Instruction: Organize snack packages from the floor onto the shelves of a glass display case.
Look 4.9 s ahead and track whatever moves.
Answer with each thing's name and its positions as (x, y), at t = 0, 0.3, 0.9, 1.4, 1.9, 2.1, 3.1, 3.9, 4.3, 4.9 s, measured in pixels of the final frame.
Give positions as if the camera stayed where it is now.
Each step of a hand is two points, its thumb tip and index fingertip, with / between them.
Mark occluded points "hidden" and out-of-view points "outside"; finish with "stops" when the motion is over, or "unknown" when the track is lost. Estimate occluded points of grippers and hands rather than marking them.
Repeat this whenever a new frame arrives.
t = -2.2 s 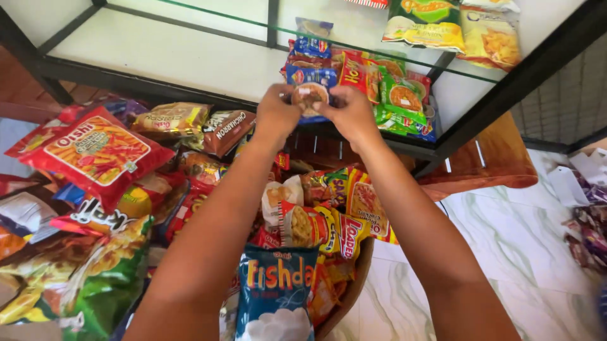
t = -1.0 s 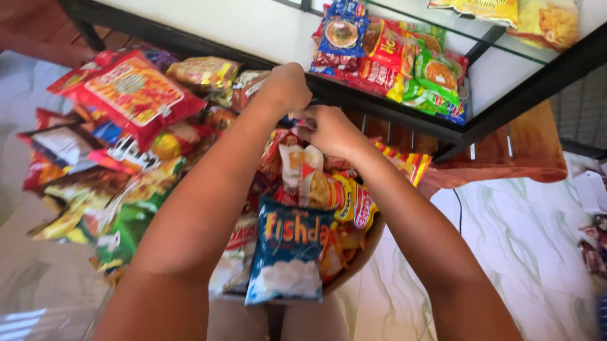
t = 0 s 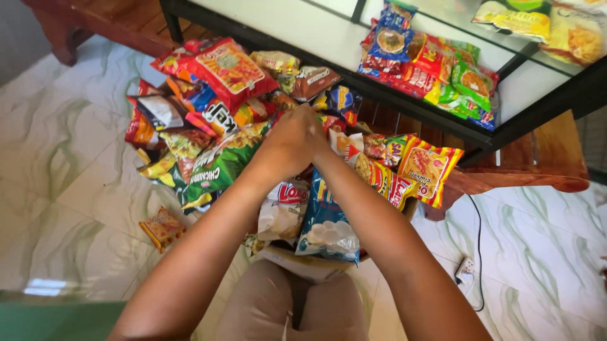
red Ho-Mi noodle packet: (331, 125) (338, 109) (405, 43) (426, 4) (425, 8) outside stops
blue Fishda snack bag: (330, 220) (330, 220) (330, 220) hidden hidden hidden (343, 210) (392, 92) (452, 23) (458, 8)
left hand: (311, 135)/(306, 107) (309, 118)/(298, 78) (371, 59)/(364, 56) (394, 29)/(397, 18) (394, 34)/(399, 19) (387, 44)/(393, 34) (351, 183)/(337, 166) (370, 109)/(355, 98) (431, 30)/(411, 15) (444, 11)/(435, 2)
right hand: (292, 122)/(290, 114) (340, 108)/(360, 85) (392, 80)/(405, 55) (414, 47)/(424, 25) (414, 46)/(424, 27) (420, 50)/(428, 34) (361, 218)/(376, 186) (445, 149)/(475, 127) (469, 44)/(498, 20) (474, 19)/(488, 14)

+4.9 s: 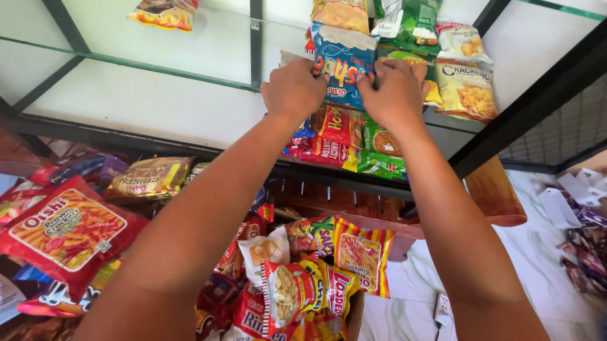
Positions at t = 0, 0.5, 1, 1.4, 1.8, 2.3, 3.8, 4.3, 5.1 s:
blue Fishda snack bag: (341, 66) (344, 51) stops
red and yellow Ri-Chee bag: (294, 290) (294, 290) (297, 258) (286, 296) (276, 242) (252, 165) outside (285, 22) (285, 22)
red and orange flame-print snack bag: (165, 13) (165, 13) (165, 13) (165, 13) (165, 13) (165, 13) (165, 13) (165, 13) outside
left hand: (326, 76)/(314, 67) (323, 124)/(297, 95) (287, 256)/(277, 246) (284, 262)/(275, 238) (268, 248)/(254, 210) (258, 144)/(247, 145) (270, 33)/outside outside (292, 5)/outside
right hand: (360, 77)/(372, 67) (354, 127)/(356, 116) (297, 274)/(285, 230) (293, 301)/(294, 241) (303, 222)/(306, 191) (274, 162)/(283, 142) (292, 32)/(294, 21) (214, 18)/outside (312, 22)/outside

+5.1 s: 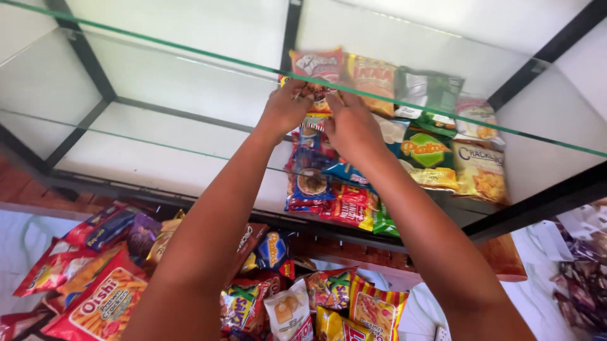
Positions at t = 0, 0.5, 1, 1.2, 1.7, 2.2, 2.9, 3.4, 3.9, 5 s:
red and orange flame-print snack bag: (317, 74) (317, 81) (311, 111) stops
white Loaded snack bag: outside outside outside outside outside outside outside (292, 326) (275, 322) (292, 281)
left hand: (312, 96)/(305, 81) (311, 85)/(305, 80) (275, 126)/(261, 112) (223, 222)/(217, 203) (185, 329)/(191, 309) outside/(247, 324) outside/(219, 339) outside/(238, 308) (270, 326)/(261, 299) (282, 257)/(275, 229)
right hand: (332, 122)/(335, 93) (342, 160)/(346, 127) (329, 187)/(329, 158) (271, 243)/(264, 220) (242, 320)/(238, 305) outside outside outside/(304, 311) (316, 328)/(316, 298) (322, 289)/(346, 253)

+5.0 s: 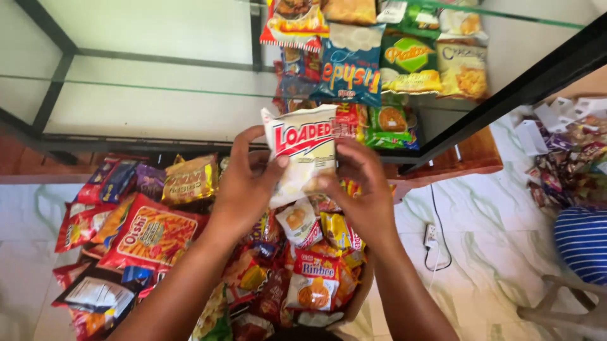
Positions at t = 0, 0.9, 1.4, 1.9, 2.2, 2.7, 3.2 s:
white Loaded snack bag: (303, 153) (424, 31) (433, 39) (445, 51) (456, 60) stops
yellow striped Oishi prawn crackers bag: (351, 189) (351, 189) (373, 201) (366, 210) (348, 212) (370, 95) (354, 37)
left hand: (287, 158)/(277, 136) (387, 67)/(392, 34) (360, 189)/(360, 170) (358, 213)/(345, 186) (342, 192)/(339, 180) (341, 101)/(330, 82) (341, 45)/(325, 20)
right hand: (325, 178)/(343, 144) (416, 55)/(428, 35) (375, 197)/(397, 180) (380, 215)/(376, 207) (370, 222)/(366, 205) (388, 116)/(399, 110) (367, 44)/(376, 13)

